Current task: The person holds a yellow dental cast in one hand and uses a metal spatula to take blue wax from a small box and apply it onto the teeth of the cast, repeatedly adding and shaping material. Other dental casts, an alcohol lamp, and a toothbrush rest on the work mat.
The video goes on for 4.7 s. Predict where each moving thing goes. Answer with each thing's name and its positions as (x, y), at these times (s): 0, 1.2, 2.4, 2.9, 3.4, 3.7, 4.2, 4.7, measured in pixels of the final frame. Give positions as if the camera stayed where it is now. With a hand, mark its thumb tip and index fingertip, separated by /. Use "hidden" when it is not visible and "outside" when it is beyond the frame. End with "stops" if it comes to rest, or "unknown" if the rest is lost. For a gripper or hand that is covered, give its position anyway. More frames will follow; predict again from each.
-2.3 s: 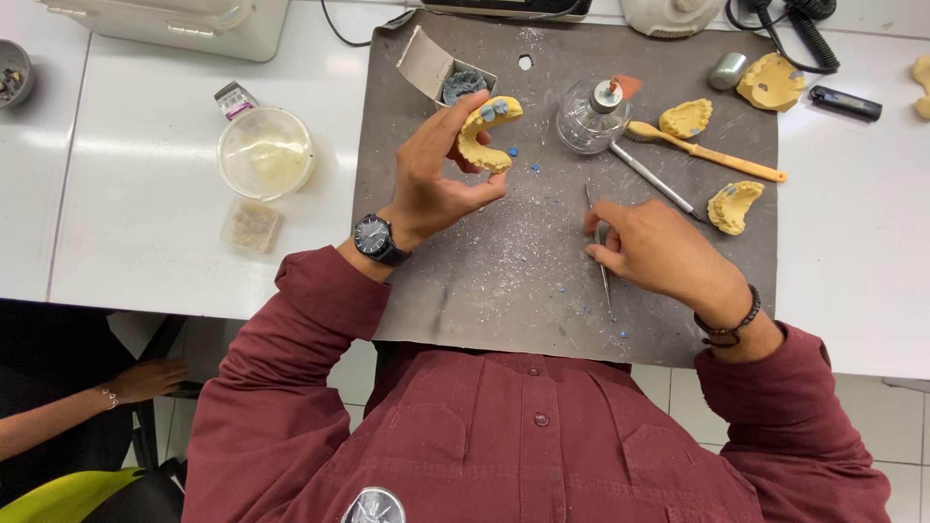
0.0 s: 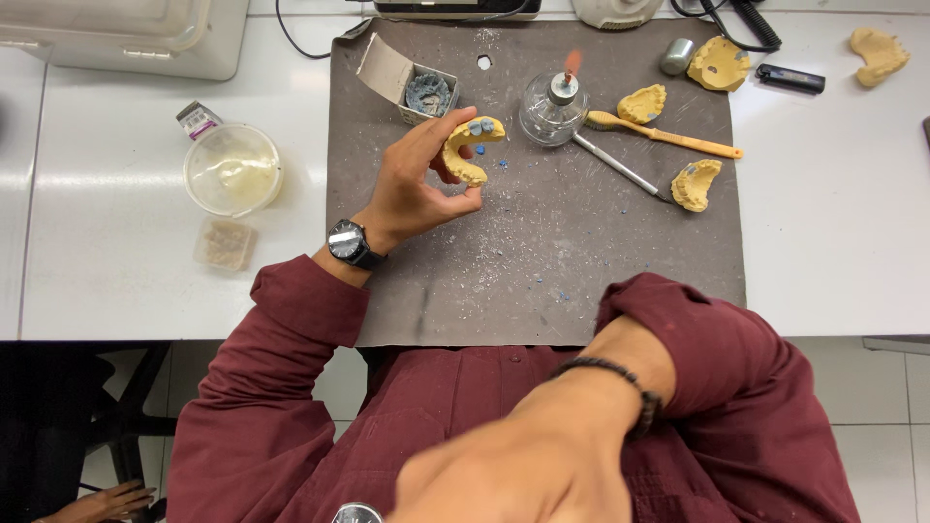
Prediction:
yellow horseshoe dental cast with blue wax teeth: (468, 150) (443, 127) (472, 177) (512, 157) (563, 165) stops
thin metal wax spatula: hidden (599, 195) (505, 184) (558, 176) (607, 140) (607, 116) (592, 142) (621, 121)
small open cardboard box of blue wax: (429, 94) (429, 94) (428, 87) (421, 71) (421, 71) (421, 71) (421, 71) (437, 101)
left hand: (478, 179)/(474, 105) (462, 161)/(448, 83) (441, 121)/(419, 97) (444, 185)/(442, 171) (449, 152)/(443, 146) (408, 60)/(403, 54) (391, 68)/(366, 28) (432, 129)/(400, 40)
right hand: outside (598, 203)/(598, 189) (483, 209)/(489, 189) (534, 197)/(537, 174) (564, 167)/(596, 156) (560, 131)/(593, 133) (555, 143)/(572, 154) (614, 124)/(589, 110)

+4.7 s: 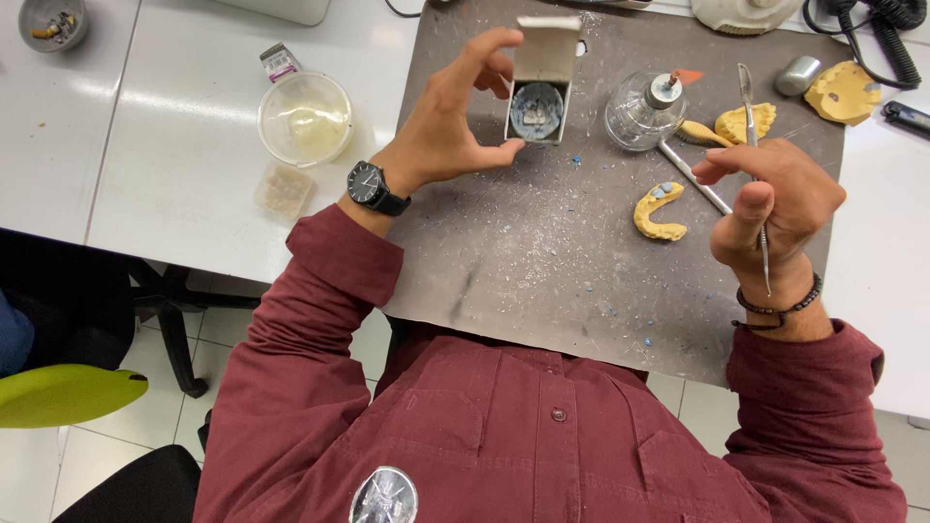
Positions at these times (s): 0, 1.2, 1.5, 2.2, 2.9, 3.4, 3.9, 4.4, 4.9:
yellow horseshoe dental cast with blue wax teeth: (657, 212) (657, 212) (679, 188) (645, 159) (525, 61) (529, 72) (546, 81) (550, 101) (568, 111)
thin metal wax spatula: (757, 179) (802, 150) (734, 199) (725, 192) (779, 122) (741, 134) (741, 130) (738, 134) (735, 139)
small open cardboard box of blue wax: (538, 112) (563, 182) (570, 168) stops
left hand: (524, 140)/(515, 42) (539, 213)/(535, 160) (543, 196)/(522, 150) (596, 204)/(594, 123) (524, 79)/(537, 18) (533, 83)/(539, 34) (565, 138)/(560, 30) (567, 148)/(578, 56) (576, 169)/(596, 63)
right hand: (753, 186)/(715, 155) (792, 122)/(759, 112) (676, 222)/(730, 205) (648, 213)/(717, 213) (770, 89)/(769, 80) (719, 108)/(734, 108) (717, 106)/(736, 106) (713, 110)/(732, 108) (713, 113)/(730, 113)

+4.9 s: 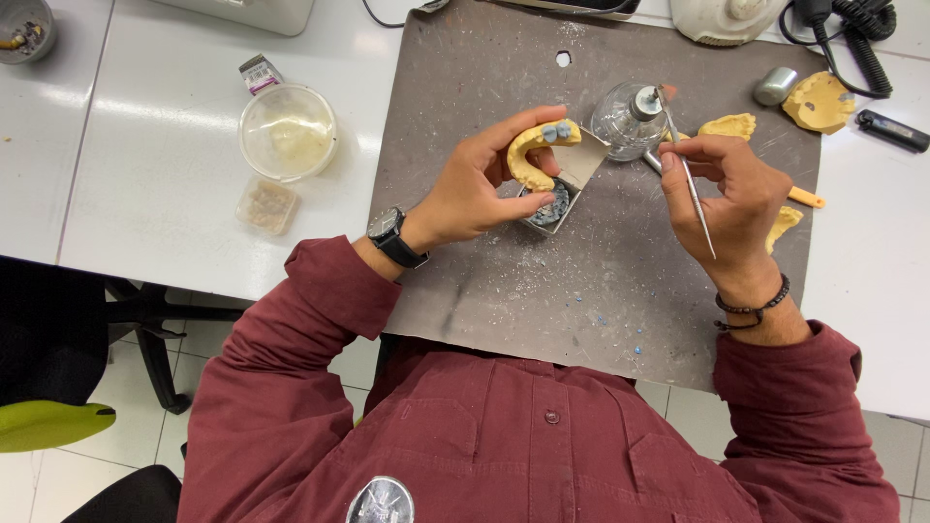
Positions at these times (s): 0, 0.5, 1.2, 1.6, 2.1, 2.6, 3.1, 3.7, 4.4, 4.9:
yellow horseshoe dental cast with blue wax teeth: (538, 153) (540, 168) (528, 161) (512, 139) (520, 143) (522, 146) (526, 154) (515, 138) (517, 139) (520, 145)
left hand: (547, 202)/(561, 110) (540, 208)/(568, 131) (534, 204)/(558, 121) (517, 177)/(536, 87) (525, 181)/(513, 110) (528, 182)/(513, 120) (528, 198)/(519, 123) (528, 168)/(507, 115) (527, 163)/(509, 119) (529, 169)/(510, 125)

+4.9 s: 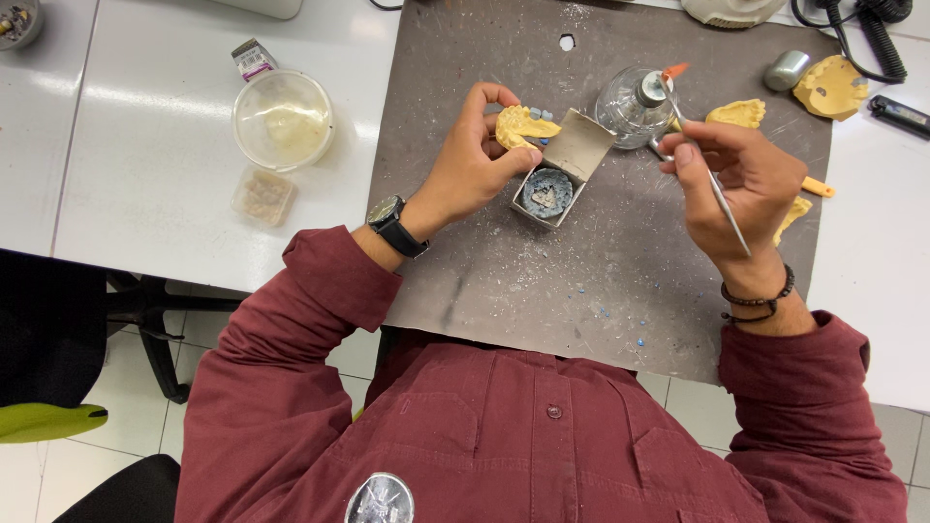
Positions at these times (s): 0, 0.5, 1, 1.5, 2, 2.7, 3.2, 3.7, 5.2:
yellow horseshoe dental cast with blue wax teeth: (525, 128) (540, 151) (539, 153) (534, 142) (567, 193) (558, 209) (557, 209) stops
thin metal wax spatula: (705, 166) (656, 232) (646, 215) (683, 199) (717, 203) (684, 236) (682, 236) (680, 240) (675, 243)
small open cardboard box of blue wax: (546, 193) (558, 221) (558, 221) (549, 231) stops
left hand: (534, 153)/(514, 107) (543, 176)/(536, 129) (547, 183)/(535, 132) (547, 173)/(530, 116) (575, 231)/(547, 171) (571, 248)/(540, 189) (570, 249)/(539, 190) (568, 251)/(536, 190) (563, 252)/(535, 193)
right hand: (679, 145)/(684, 135) (598, 226)/(617, 222) (592, 216)/(612, 213) (642, 191)/(647, 185) (671, 186)/(672, 183) (615, 213)/(630, 208) (613, 214)/(628, 209) (608, 215)/(625, 213) (607, 221)/(620, 217)

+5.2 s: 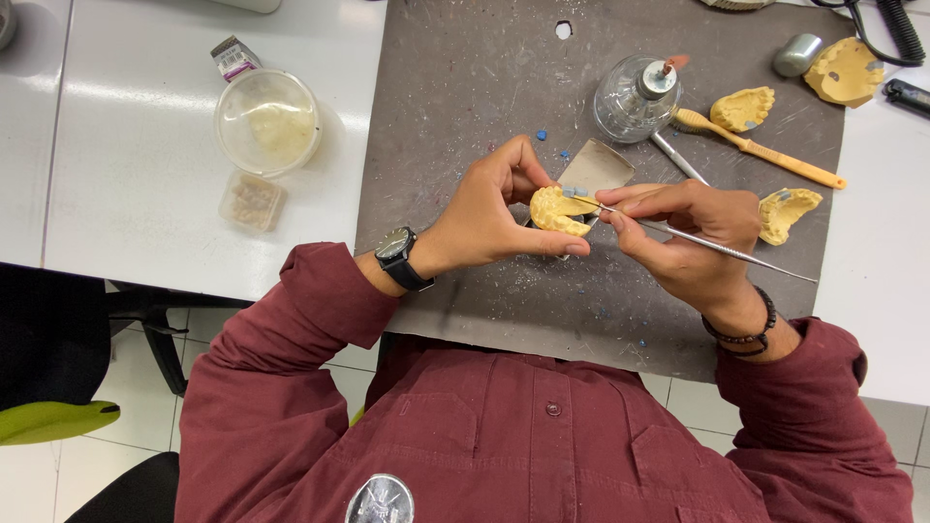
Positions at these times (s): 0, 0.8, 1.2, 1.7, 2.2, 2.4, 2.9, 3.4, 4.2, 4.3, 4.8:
yellow horseshoe dental cast with blue wax teeth: (559, 209) (557, 211) (557, 204) (554, 201) (557, 207) (558, 206) (553, 222) (520, 162) (529, 177) (529, 176) (543, 213)
thin metal wax spatula: (689, 237) (719, 218) (711, 182) (708, 179) (709, 173) (709, 173) (708, 175) (667, 221) (634, 236) (635, 237) (667, 244)
small open cardboard box of blue wax: (561, 224) (561, 224) (561, 224) (561, 224) (561, 224) (561, 224) (561, 224) (561, 224) (542, 235) stops
left hand: (573, 249)/(542, 188) (570, 252)/(538, 187) (563, 246)/(530, 185) (556, 237)/(531, 188) (555, 236)/(537, 193) (553, 236)/(537, 194) (558, 272)/(532, 198) (544, 195)/(502, 149) (548, 203)/(510, 161) (547, 202)/(508, 160) (556, 251)/(523, 195)
right hand: (617, 215)/(631, 211) (658, 185)/(677, 178) (684, 146)/(694, 136) (679, 140)/(693, 134) (678, 136)/(688, 132) (679, 136)/(689, 131) (677, 137)/(688, 133) (612, 206)/(627, 201) (580, 220)/(598, 220) (583, 221)/(602, 221) (604, 219)/(625, 215)

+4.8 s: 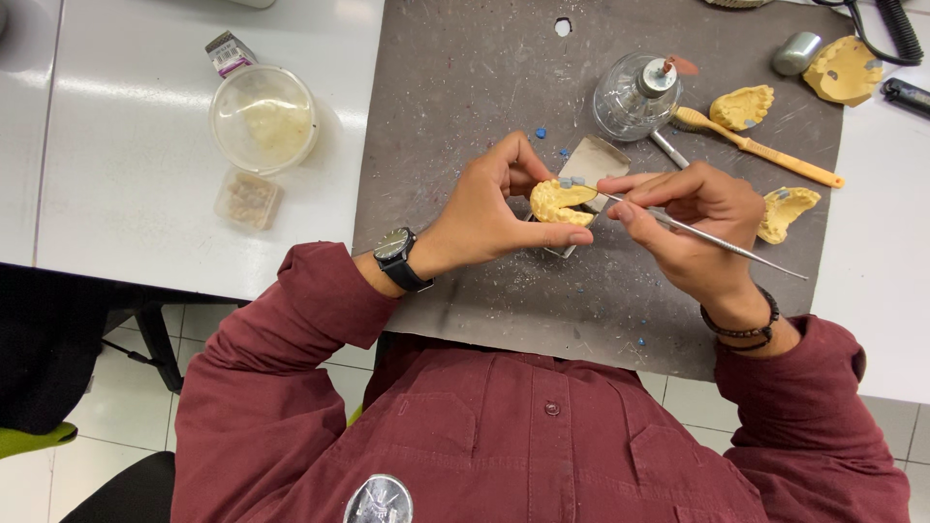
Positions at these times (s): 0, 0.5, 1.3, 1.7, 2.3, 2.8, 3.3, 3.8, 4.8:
yellow horseshoe dental cast with blue wax teeth: (561, 200) (559, 206) (560, 208) (557, 208) (554, 210) (550, 212) stops
thin metal wax spatula: (690, 231) (681, 236) (678, 237) (676, 239) (668, 243) (666, 246) stops
left hand: (575, 239)/(540, 182) (576, 242)/(541, 186) (575, 244)/(540, 186) (573, 244)/(538, 187) (569, 248)/(536, 189) (566, 250)/(532, 191) stops
right hand: (624, 206)/(646, 202) (614, 209)/(638, 211) (612, 207)/(634, 210) (610, 207)/(633, 213) (602, 212)/(622, 215) (599, 214)/(618, 219) (600, 213)/(618, 216) (598, 214)/(618, 217) (595, 218)/(614, 223)

